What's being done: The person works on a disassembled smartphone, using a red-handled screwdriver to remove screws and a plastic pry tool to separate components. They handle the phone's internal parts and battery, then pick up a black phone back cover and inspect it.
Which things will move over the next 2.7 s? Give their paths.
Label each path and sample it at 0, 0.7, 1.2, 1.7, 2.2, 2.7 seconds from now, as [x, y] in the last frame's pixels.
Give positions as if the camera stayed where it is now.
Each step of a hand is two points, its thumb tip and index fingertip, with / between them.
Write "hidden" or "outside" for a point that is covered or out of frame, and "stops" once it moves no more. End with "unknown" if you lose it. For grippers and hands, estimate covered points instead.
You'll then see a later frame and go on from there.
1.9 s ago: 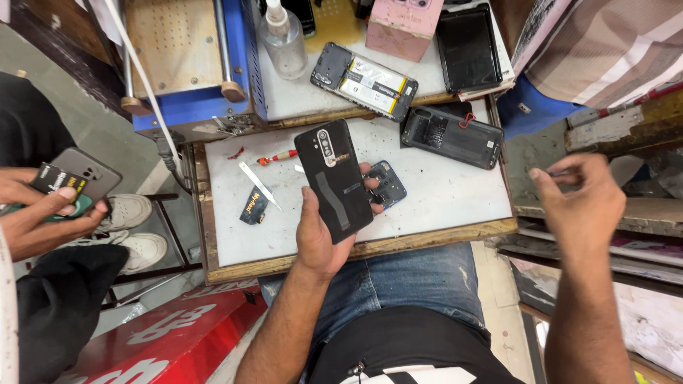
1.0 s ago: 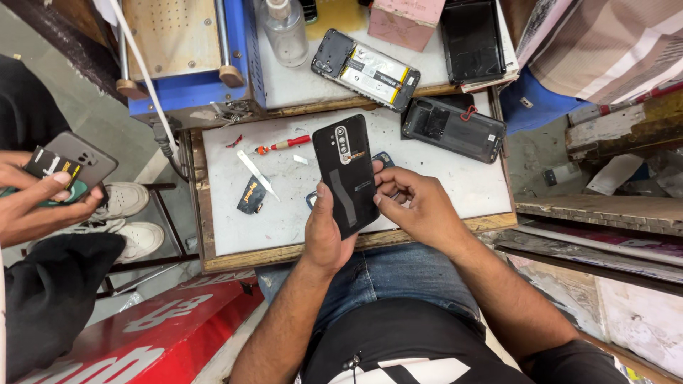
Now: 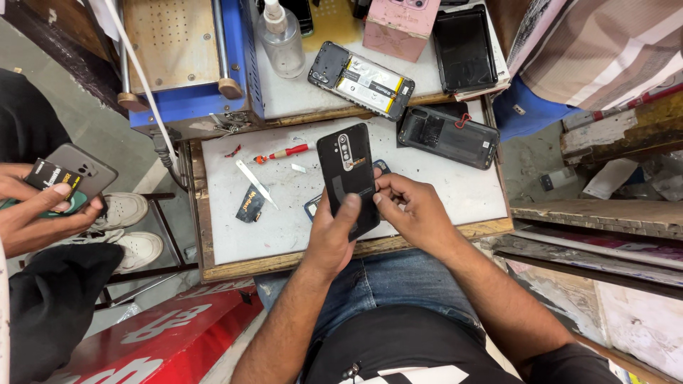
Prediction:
left hand: [353, 194]/[364, 170] [345, 188]/[361, 183] [359, 192]/[371, 188] [363, 190]/[378, 189] [346, 186]/[360, 180] [344, 185]/[362, 175]
right hand: [376, 199]/[371, 190] [372, 201]/[364, 186] [385, 205]/[379, 186] [395, 218]/[385, 186] [388, 209]/[385, 210] [388, 215]/[385, 207]

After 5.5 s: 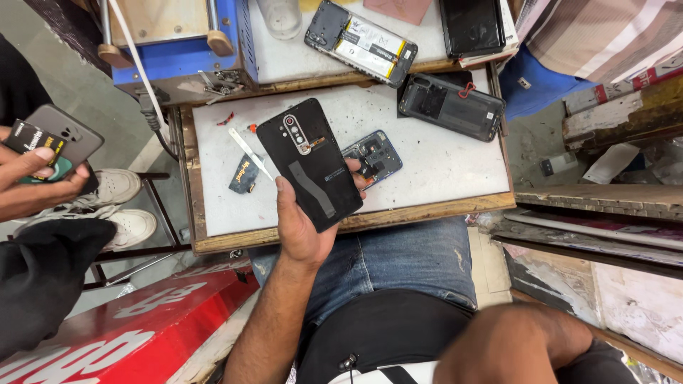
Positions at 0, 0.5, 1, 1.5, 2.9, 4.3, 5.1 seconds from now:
black phone back cover: [309, 164] [358, 170] [373, 183] [367, 197] [365, 196] [356, 207] [358, 206]
left hand: [275, 178]/[334, 153] [333, 171]/[368, 161] [344, 177]/[343, 169] [339, 166]/[338, 160] [331, 168]/[328, 153] [326, 157]/[329, 163] [320, 161]/[316, 154]

